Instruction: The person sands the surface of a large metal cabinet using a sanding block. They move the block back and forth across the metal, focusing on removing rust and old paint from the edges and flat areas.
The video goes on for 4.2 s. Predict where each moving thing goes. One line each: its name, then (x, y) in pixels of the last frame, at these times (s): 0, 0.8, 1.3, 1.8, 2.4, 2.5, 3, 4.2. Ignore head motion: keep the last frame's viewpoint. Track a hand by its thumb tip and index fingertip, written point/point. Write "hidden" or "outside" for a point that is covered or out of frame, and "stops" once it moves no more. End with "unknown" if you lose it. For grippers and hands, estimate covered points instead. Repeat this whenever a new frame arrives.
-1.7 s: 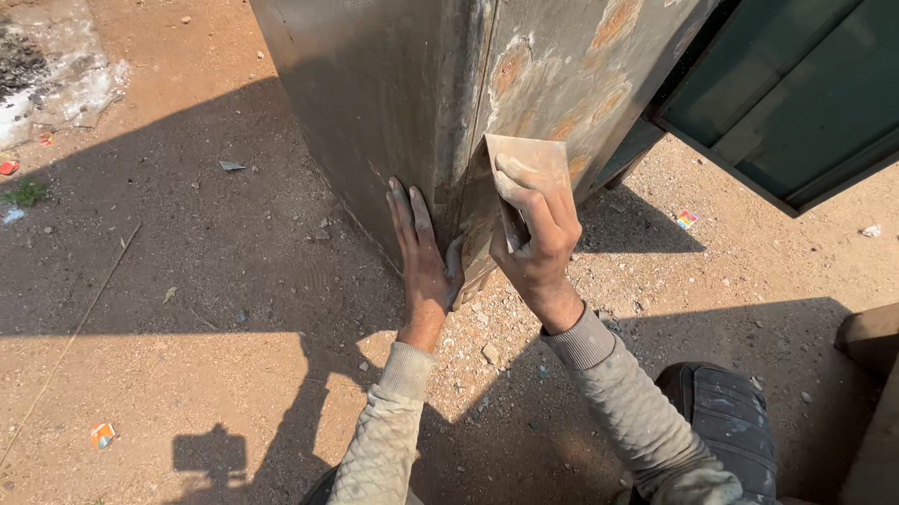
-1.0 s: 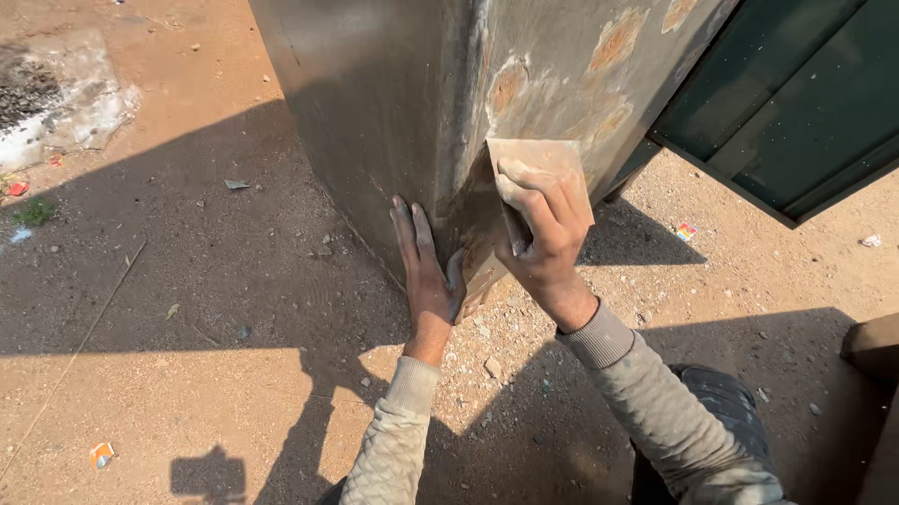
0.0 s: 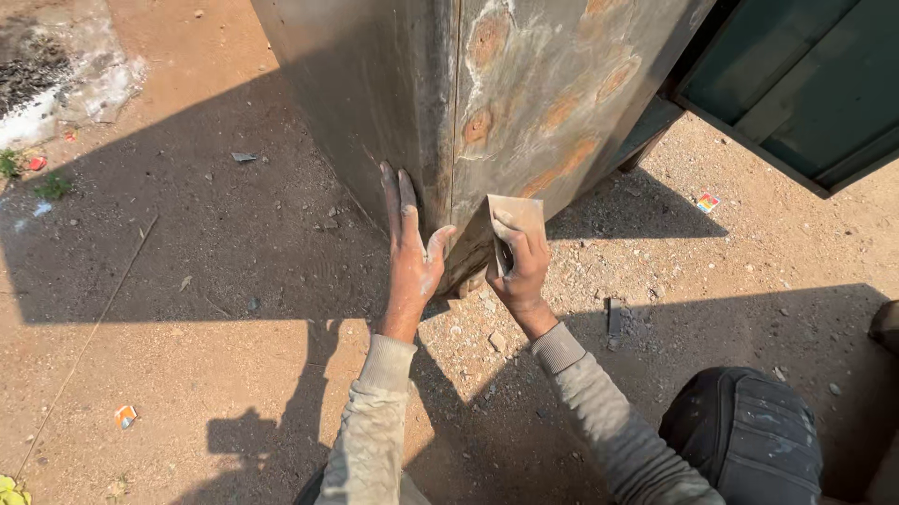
flat rectangular reddish-brown scraper sheet: (515, 230) (540, 152) (502, 222) (544, 157) (509, 205) (537, 179) (521, 206) (562, 173)
left hand: (447, 228)/(404, 176) (429, 204)/(405, 174) (427, 202)/(407, 173) (438, 224)/(400, 185) (446, 214)/(392, 183) (446, 218)/(390, 186) (455, 207)/(393, 177) (442, 204)/(379, 174)
right hand: (489, 236)/(494, 218) (476, 221)/(491, 194) (457, 220)/(470, 189) (531, 176)/(537, 146) (523, 177)/(533, 153) (524, 194)/(533, 167) (522, 196)/(531, 170) (527, 194)/(538, 174)

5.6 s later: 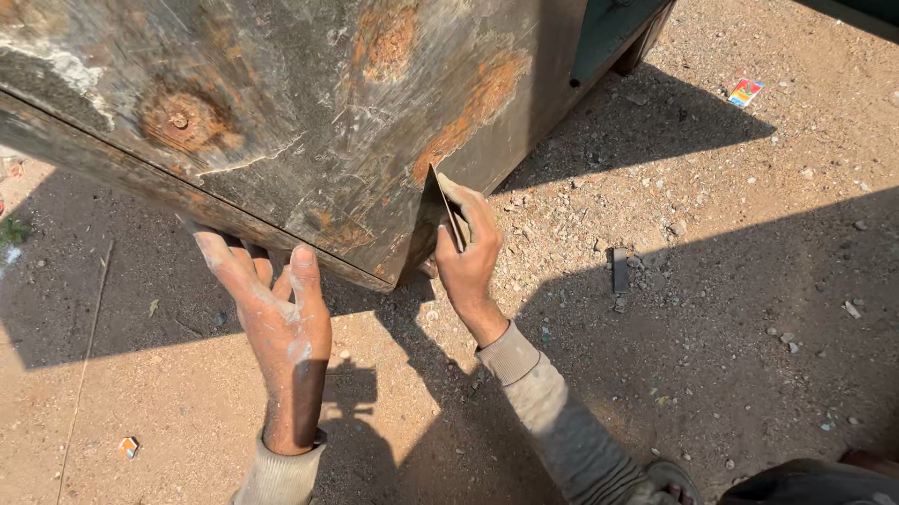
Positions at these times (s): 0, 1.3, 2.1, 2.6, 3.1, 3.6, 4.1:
flat rectangular reddish-brown scraper sheet: (449, 210) (447, 180) (564, 122) (562, 84) (471, 76) (595, 6) (521, 171)
left hand: (297, 236)/(189, 213) (300, 235)/(193, 226) (299, 259)/(201, 245) (300, 260)/(203, 245) (302, 259)/(198, 234) (299, 256)/(191, 242) (310, 273)/(210, 240)
right hand: (442, 228)/(438, 188) (470, 167)/(474, 125) (548, 124)/(555, 79) (540, 101)/(549, 50) (524, 70)/(538, 9) (555, 39)/outside (534, 147)/(540, 104)

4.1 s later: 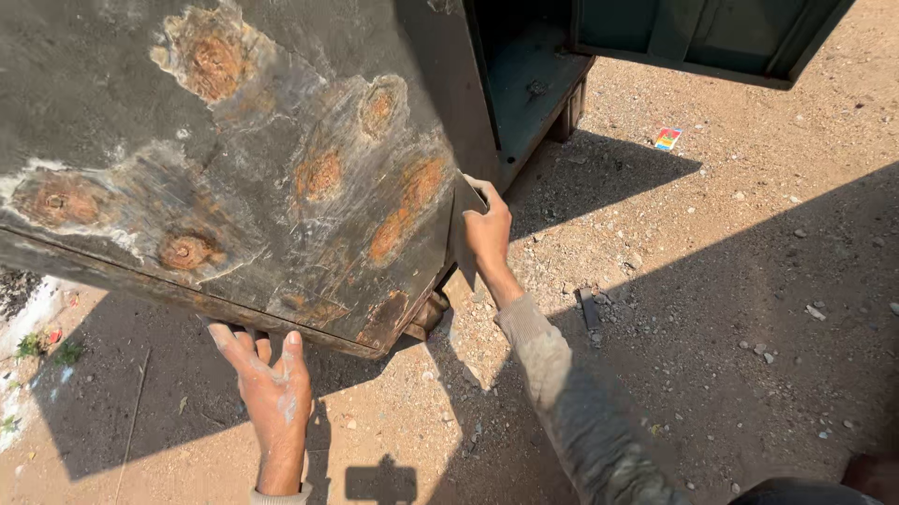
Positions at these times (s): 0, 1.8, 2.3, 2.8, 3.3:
flat rectangular reddish-brown scraper sheet: (466, 227) (393, 299) (414, 331) (441, 372) (481, 366)
right hand: (472, 207)/(469, 173) (413, 299)/(416, 276) unknown

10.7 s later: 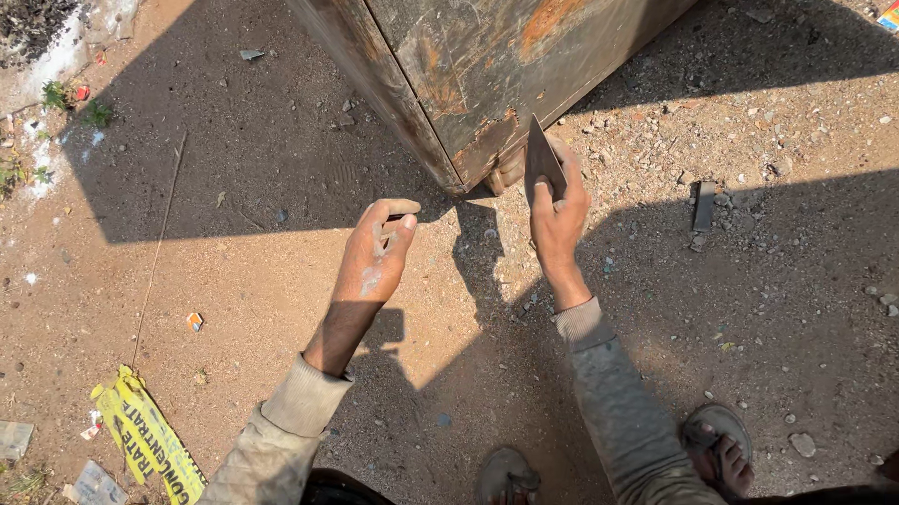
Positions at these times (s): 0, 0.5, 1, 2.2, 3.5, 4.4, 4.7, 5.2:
flat rectangular reddish-brown scraper sheet: (542, 166) (491, 161) (461, 193) (475, 182) (536, 132) (475, 199) (495, 237) (479, 274)
left hand: (414, 219)/(417, 207) (407, 209)/(420, 200) (399, 210)/(417, 203) (408, 119)/(311, 111) (398, 129)/(307, 108) (414, 170)/(372, 138) (441, 247)/(439, 228) (448, 261)/(452, 252)
right hand: (544, 186)/(550, 146) (479, 178)/(487, 145) (456, 203)/(461, 172) (483, 182)/(487, 151) (521, 129)/(529, 99) (488, 183)/(498, 155) (513, 212)/(514, 191) (515, 200)/(504, 201)

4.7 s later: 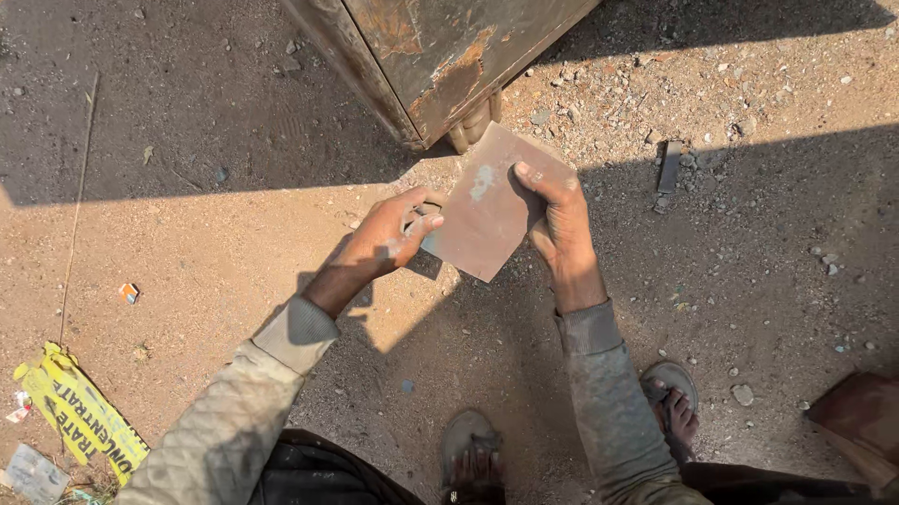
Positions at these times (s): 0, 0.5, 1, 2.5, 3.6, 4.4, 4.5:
flat rectangular reddish-brown scraper sheet: (496, 201) (477, 240) (528, 315) stops
small narrow dark gray sanding block: (670, 166) (670, 166) (679, 140) (456, 168) (576, 59) (523, 166) (521, 170)
left hand: (442, 208)/(438, 188) (448, 225)/(451, 215) (418, 211)/(420, 207) (444, 194)/(440, 197) (437, 200)/(426, 201) (456, 191)/(442, 187) (455, 192)/(441, 176)
right hand: (524, 172)/(523, 148) (526, 159)/(511, 160) (666, 146)/(700, 124) (464, 175)/(470, 129) (545, 69)/(564, 71) (522, 159)/(530, 164) (520, 161)/(528, 165)

